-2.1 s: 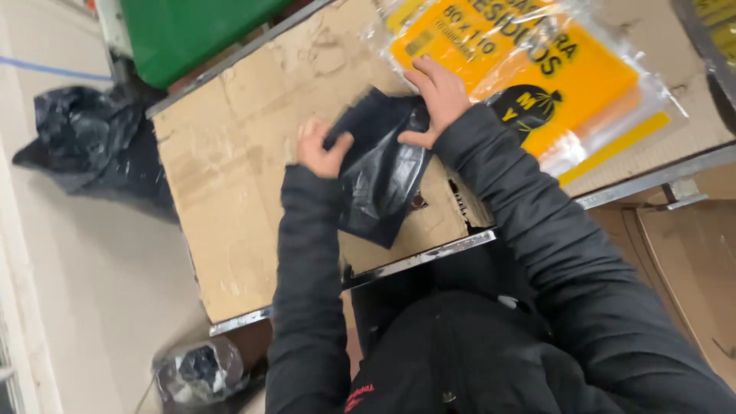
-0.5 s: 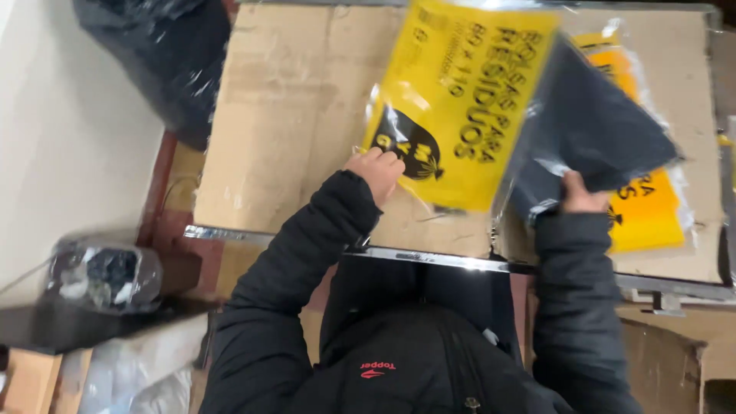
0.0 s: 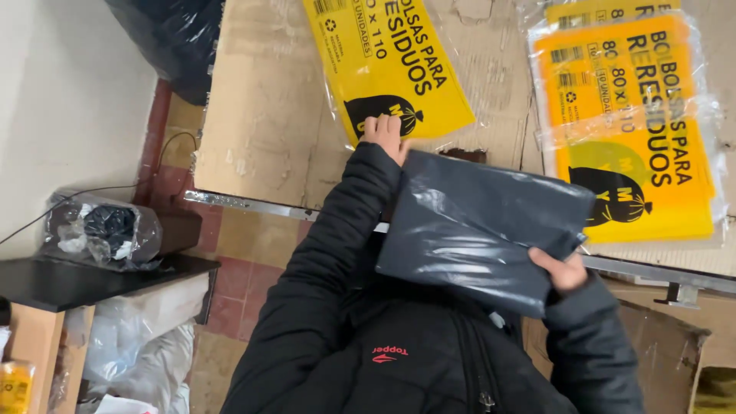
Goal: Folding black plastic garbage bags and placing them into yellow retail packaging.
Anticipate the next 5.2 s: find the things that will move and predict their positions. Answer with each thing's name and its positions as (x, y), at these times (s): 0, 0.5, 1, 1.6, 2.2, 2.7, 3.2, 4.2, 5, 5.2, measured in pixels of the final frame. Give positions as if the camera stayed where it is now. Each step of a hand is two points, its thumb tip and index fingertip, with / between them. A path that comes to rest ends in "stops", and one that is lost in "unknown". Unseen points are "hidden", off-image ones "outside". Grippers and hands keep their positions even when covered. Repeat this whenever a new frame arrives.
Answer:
black garbage bag bundle: (483, 230) (438, 186) (415, 181) hidden hidden hidden hidden hidden hidden hidden
yellow printed packaging sleeve: (385, 63) (374, 58) (377, 56) (456, 190) outside outside outside hidden hidden hidden
black garbage bag bundle: hidden hidden hidden hidden hidden outside (493, 51) (471, 46) (439, 113) (439, 110)
left hand: (405, 144)/(396, 127) (360, 159)/(355, 156) (351, 165)/(349, 166) (446, 305)/(430, 300) (448, 51)/(455, 49) outside (462, 89)/(443, 66) (318, 126)/(303, 129) (419, 42)/(395, 3) (410, 30)/outside
right hand: (541, 249)/(543, 224) (482, 231)/(476, 230) (468, 106)/(472, 111) (477, 283)/(510, 236) outside (640, 255)/(649, 258) (605, 171)/(661, 143) (593, 157)/(601, 150) (538, 44)/(563, 13) outside

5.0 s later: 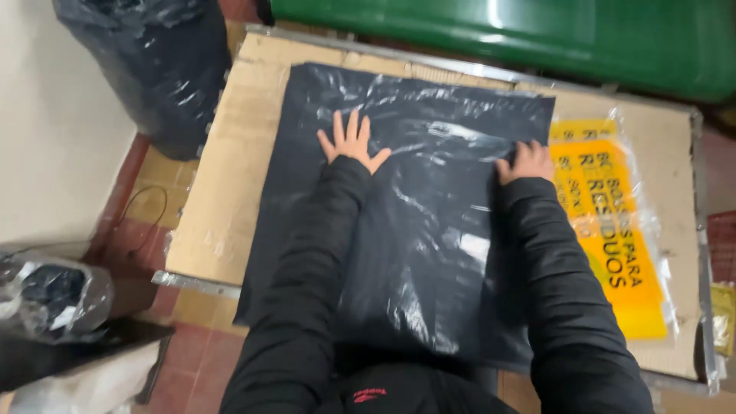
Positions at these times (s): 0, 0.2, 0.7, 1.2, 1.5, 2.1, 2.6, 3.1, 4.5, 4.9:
black garbage bag bundle: (408, 213) (410, 207) (428, 226) (415, 242) (416, 223) (421, 229) (428, 246) (449, 225) (440, 334) (535, 359)
yellow printed packaging sleeve: (604, 236) (604, 236) (604, 236) (604, 236) (604, 236) (604, 236) (604, 236) (604, 236) (586, 247) (646, 308)
left hand: (392, 153)/(373, 119) (385, 140)/(370, 112) (280, 101)/(320, 111) (313, 137)/(302, 114) (294, 148)/(296, 137) (425, 238)/(428, 208) (313, 279)/(317, 250) (376, 231)/(378, 247) (583, 333)/(591, 320) (579, 305)/(572, 301)
right hand: (497, 163)/(517, 141) (536, 123)/(563, 112) (566, 173)/(566, 163) (532, 174)/(533, 159) (585, 201)/(578, 196) (429, 226)/(437, 197) (410, 281)/(430, 242) (437, 294)/(424, 286) (475, 366)/(472, 353) (572, 387)/(573, 363)

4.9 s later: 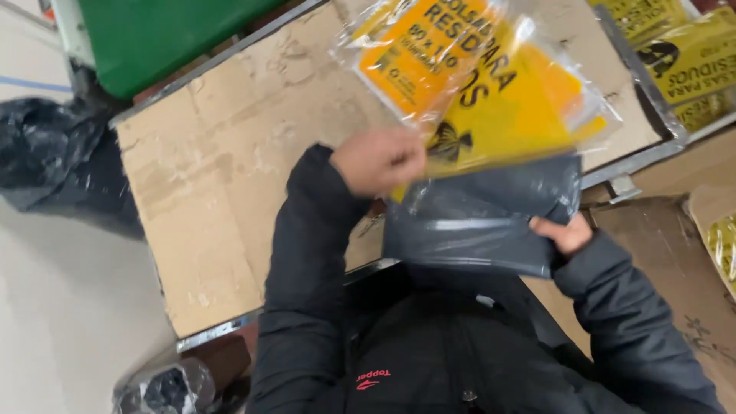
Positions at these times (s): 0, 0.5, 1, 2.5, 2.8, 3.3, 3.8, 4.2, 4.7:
black garbage bag bundle: (483, 216) (253, 147) (392, 14) (359, 246) (366, 259) hidden hidden hidden hidden
yellow printed packaging sleeve: (500, 115) (312, 129) (276, 134) (257, 159) (295, 189) (338, 275) (669, 125) outside hidden
left hand: (423, 162)/(420, 162) (291, 215)/(288, 207) (275, 214)/(272, 212) (278, 245)/(264, 233) (305, 285)/(294, 266) (376, 356)/(382, 354) (370, 310)/(369, 299) (309, 254)/(296, 238) (307, 245)/(287, 208)
right hand: (522, 217)/(515, 196) (369, 102)/(366, 82) (424, 49)/(439, 34) (364, 165)/(366, 162) (391, 196)/(396, 194) (385, 309)/(379, 278) (660, 213)/(702, 186) (614, 26)/(617, 20) (301, 153)/(311, 151)

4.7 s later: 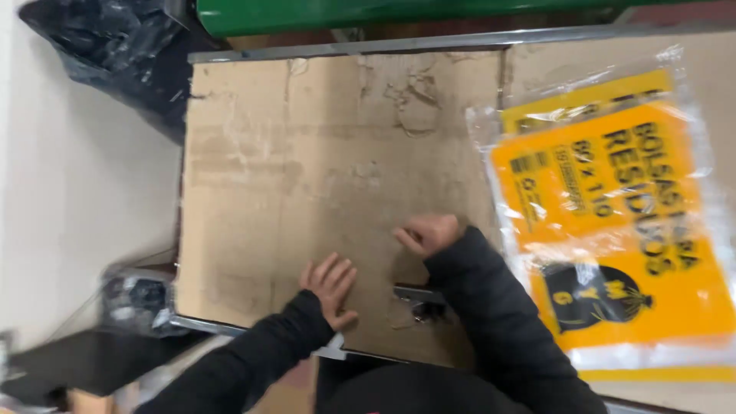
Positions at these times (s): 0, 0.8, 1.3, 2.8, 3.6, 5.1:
black garbage bag bundle: hidden hidden outside (382, 196) (374, 250) (399, 259)
left hand: (357, 316)/(352, 269) (357, 308)/(352, 272) (340, 120)/(345, 118) (228, 258)/(207, 230) (279, 306)/(260, 296) (230, 172)/(223, 152)
right hand: (396, 230)/(408, 232) (396, 226)/(415, 233) (460, 254)/(474, 260) (558, 207)/(558, 195) (560, 285)/(570, 280) (505, 165)/(491, 148)

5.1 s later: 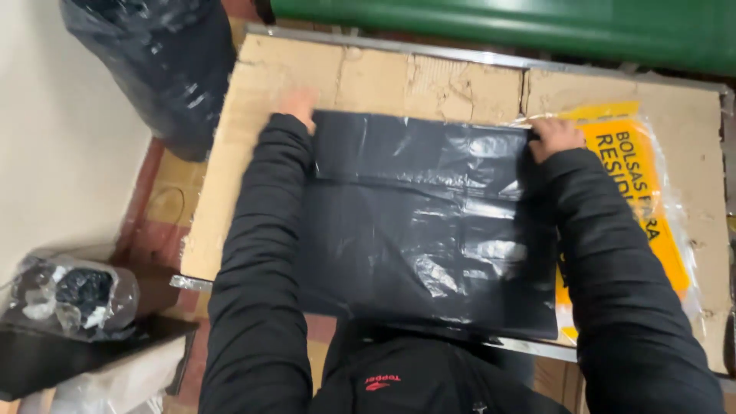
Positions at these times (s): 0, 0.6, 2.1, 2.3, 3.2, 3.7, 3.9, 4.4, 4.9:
black garbage bag bundle: (428, 221) (443, 209) (464, 201) (463, 205) (517, 264) outside outside outside (704, 407)
yellow printed packaging sleeve: (627, 207) (627, 207) (627, 207) (627, 207) (627, 207) (637, 215) (680, 213) (702, 196) (717, 207)
stack of yellow packaging sleeves: (630, 209) (630, 209) (630, 209) (630, 209) (630, 209) (637, 223) (668, 222) (698, 207) (698, 207)
left hand: (305, 114)/(303, 97) (298, 202)/(305, 194) (392, 214)/(390, 226) (397, 211)/(391, 214) (553, 257)/(563, 244) (579, 222)/(565, 180) (617, 202)/(614, 164) (643, 263)/(644, 250) (691, 254)/(684, 249)
right hand: (541, 138)/(534, 122) (577, 238)/(571, 232) (488, 251)/(476, 243) (477, 250)/(467, 241) (573, 283)/(600, 250) outside outside outside outside

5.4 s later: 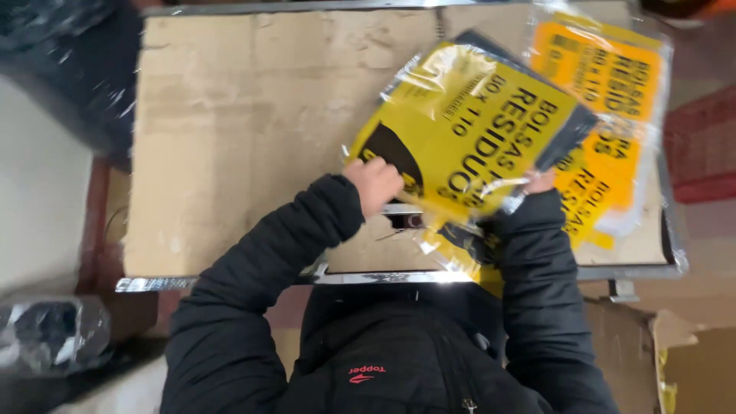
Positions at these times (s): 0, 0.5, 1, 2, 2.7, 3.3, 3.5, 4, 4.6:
black garbage bag bundle: (529, 98) (503, 224) (434, 250) (415, 213) (363, 262) (469, 253) (522, 249) hidden hidden
yellow printed packaging sleeve: (462, 132) (345, 110) (364, 91) (341, 99) (339, 153) (400, 225) (521, 266) outside hidden
yellow printed packaging sleeve: (546, 213) (546, 213) (546, 213) (546, 213) (546, 213) (546, 213) (546, 213) (546, 213) (534, 233)
left hand: (391, 196)/(394, 192) (342, 187)/(337, 177) (364, 166)/(365, 166) (317, 189)/(312, 179) (300, 258)/(301, 230) (418, 347)/(436, 347) (431, 336)/(442, 334) (370, 101)/(369, 94) (360, 12)/(383, 17)
right hand: (537, 176)/(546, 169) (544, 259)/(547, 237) (484, 275)/(482, 248) (447, 267)/(444, 252) (417, 214)/(420, 210) (426, 295)/(443, 249) (539, 315)/(572, 287) outside (518, 253)/(514, 257)

